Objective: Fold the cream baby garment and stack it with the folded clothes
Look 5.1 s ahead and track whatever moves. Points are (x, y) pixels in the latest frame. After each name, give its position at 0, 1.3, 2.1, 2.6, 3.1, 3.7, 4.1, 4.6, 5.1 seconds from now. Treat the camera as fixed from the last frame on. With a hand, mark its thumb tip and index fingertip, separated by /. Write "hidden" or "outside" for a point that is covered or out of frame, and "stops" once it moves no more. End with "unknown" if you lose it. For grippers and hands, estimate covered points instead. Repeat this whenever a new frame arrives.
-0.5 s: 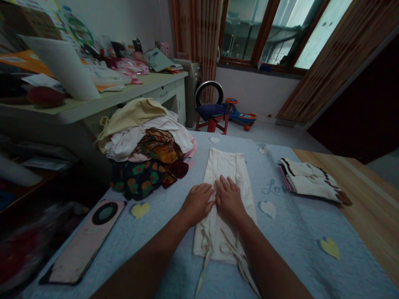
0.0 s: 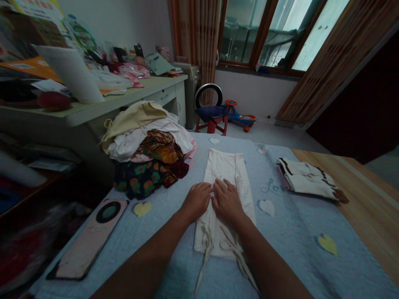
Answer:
left hand: (210, 196)/(216, 190) (218, 191)/(221, 179) (221, 194)/(221, 179) (220, 194)/(221, 179) (219, 192)/(221, 179) (211, 215)/(216, 202) (215, 222)/(216, 203) (212, 218)/(217, 206) (212, 218)/(218, 209)
right hand: (214, 197)/(213, 185) (209, 230)/(203, 224) (206, 237)/(206, 239) (207, 247)/(195, 233) (210, 265)/(195, 255) (211, 260)/(203, 254) (234, 212)/(229, 204) (230, 216)/(224, 206) (228, 216)/(224, 211)

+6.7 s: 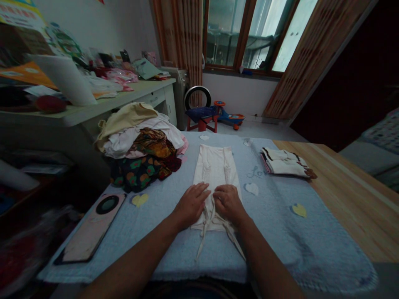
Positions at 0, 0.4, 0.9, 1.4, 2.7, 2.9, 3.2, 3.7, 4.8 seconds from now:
left hand: (202, 204)/(211, 193) (206, 209)/(213, 200) (204, 210)/(214, 203) (203, 210)/(213, 204) (226, 178)/(233, 174) (228, 178)/(231, 176) (229, 180)/(229, 175) stops
right hand: (217, 198)/(212, 199) (221, 198)/(216, 199) (221, 199)/(216, 201) (231, 192)/(225, 187) (234, 182)/(232, 174) (232, 183)/(231, 175) (233, 185)/(232, 176) (234, 188)/(230, 182) (237, 222)/(231, 216)

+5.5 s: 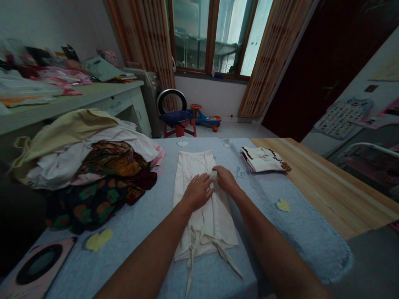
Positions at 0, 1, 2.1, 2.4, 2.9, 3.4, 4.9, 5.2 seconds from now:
right hand: (219, 175)/(211, 170) (212, 160)/(210, 161) (208, 160)/(205, 157) (210, 159)/(205, 157) (209, 159)/(206, 153) (211, 159)/(208, 151) (207, 158)/(204, 157) (207, 159)/(202, 156)

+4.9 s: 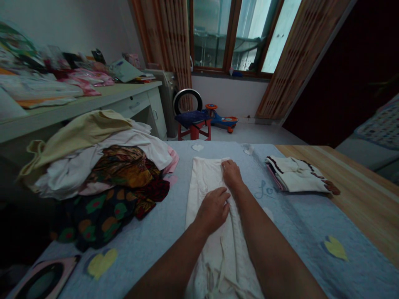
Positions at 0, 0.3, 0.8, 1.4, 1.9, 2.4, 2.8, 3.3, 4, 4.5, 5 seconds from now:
right hand: (225, 167)/(221, 165) (224, 168)/(219, 163) (224, 168)/(221, 165) (223, 170)/(220, 163) (224, 170)/(224, 162) (228, 175)/(224, 171) (227, 176)/(227, 176) (226, 176)/(226, 177) (223, 179)/(223, 174) (226, 177)/(224, 174) (224, 180)/(222, 178)

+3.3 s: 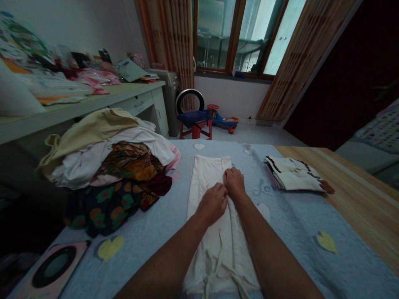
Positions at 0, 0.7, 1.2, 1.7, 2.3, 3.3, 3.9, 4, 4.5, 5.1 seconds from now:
left hand: (225, 199)/(229, 197) (224, 197)/(227, 197) (223, 197)/(226, 197) (224, 197)/(226, 197) (223, 197)/(226, 197) (209, 182)/(213, 181) (201, 185)/(205, 181) (201, 185)/(205, 181) (200, 185)/(203, 173) (196, 182)/(201, 177)
right hand: (226, 174)/(226, 175) (223, 177)/(223, 172) (226, 175)/(224, 172) (224, 177)/(222, 176) (223, 176)/(219, 169) (220, 179)/(220, 174) (215, 182)/(213, 176) (215, 183)/(213, 176) (211, 184)/(205, 183) (209, 186)/(202, 186)

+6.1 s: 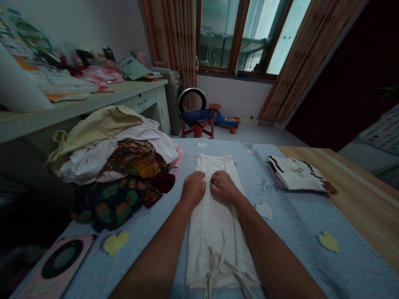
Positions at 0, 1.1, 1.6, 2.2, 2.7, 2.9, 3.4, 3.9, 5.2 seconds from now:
left hand: (204, 182)/(206, 176) (199, 180)/(203, 174) (200, 181)/(202, 172) (197, 166)/(200, 164) (201, 162)/(204, 161) (201, 164)/(204, 158) (199, 164)/(204, 161) (202, 166)/(204, 157) (201, 166)/(204, 163)

